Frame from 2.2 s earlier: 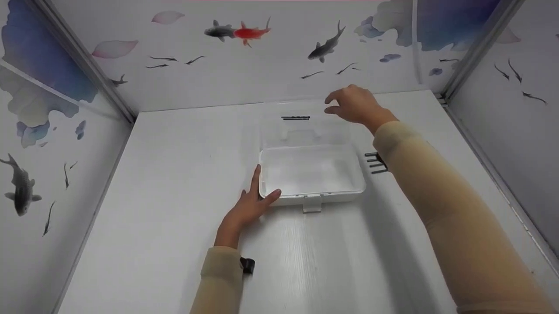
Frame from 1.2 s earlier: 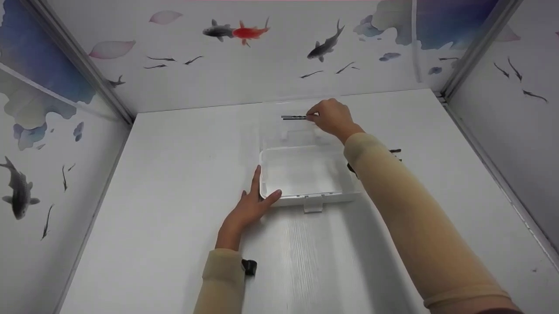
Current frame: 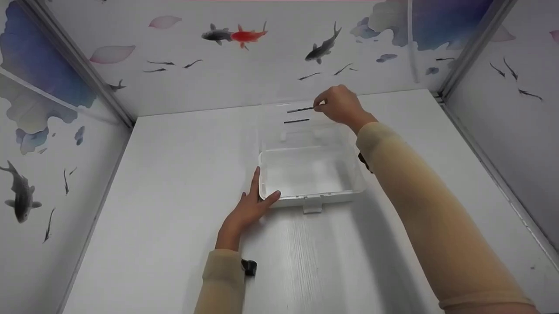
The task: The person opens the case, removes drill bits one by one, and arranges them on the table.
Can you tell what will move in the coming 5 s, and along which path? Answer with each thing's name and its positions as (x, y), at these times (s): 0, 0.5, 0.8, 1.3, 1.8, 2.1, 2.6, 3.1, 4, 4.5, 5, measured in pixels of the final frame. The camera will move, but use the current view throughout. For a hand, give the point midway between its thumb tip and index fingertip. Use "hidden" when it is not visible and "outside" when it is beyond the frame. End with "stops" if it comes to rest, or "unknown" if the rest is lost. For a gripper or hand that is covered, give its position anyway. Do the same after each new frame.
long dark drill bit: (302, 110) (319, 99) (334, 90) (349, 95) (361, 117) (372, 130) (384, 153) (388, 167) (389, 176) stops
right hand: (318, 111) (336, 99) (353, 87) (368, 93) (379, 116) (390, 130) (402, 153) (404, 166) (404, 174) stops

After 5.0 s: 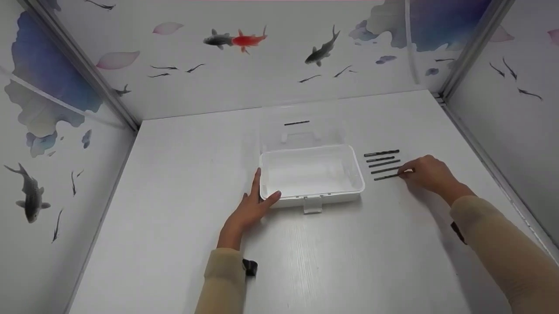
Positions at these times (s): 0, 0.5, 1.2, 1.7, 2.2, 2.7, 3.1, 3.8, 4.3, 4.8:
right hand: (402, 177) (402, 178) (402, 177) (408, 168) (408, 153) (401, 134) (384, 126) (360, 117) (336, 112) (311, 122)

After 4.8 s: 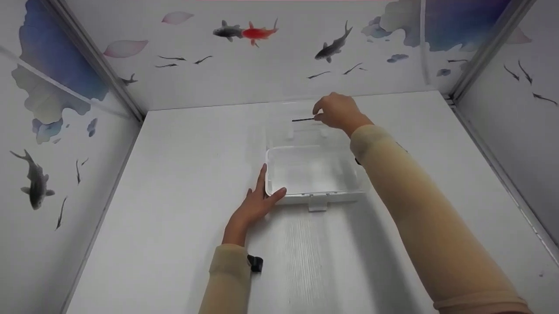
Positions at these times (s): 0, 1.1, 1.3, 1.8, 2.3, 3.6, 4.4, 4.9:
short thin black drill bit: (304, 120) (304, 121) (306, 120) (313, 114) (317, 110) (365, 126) (391, 160) (395, 175)
right hand: (319, 119) (319, 123) (321, 121) (330, 115) (335, 110) (383, 130) (408, 163) (411, 176)

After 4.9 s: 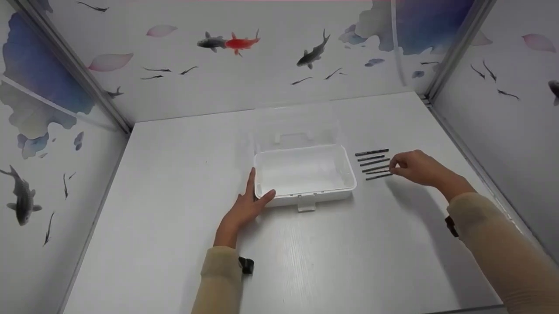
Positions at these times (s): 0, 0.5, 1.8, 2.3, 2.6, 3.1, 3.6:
short thin black drill bit: (378, 172) (380, 181) stops

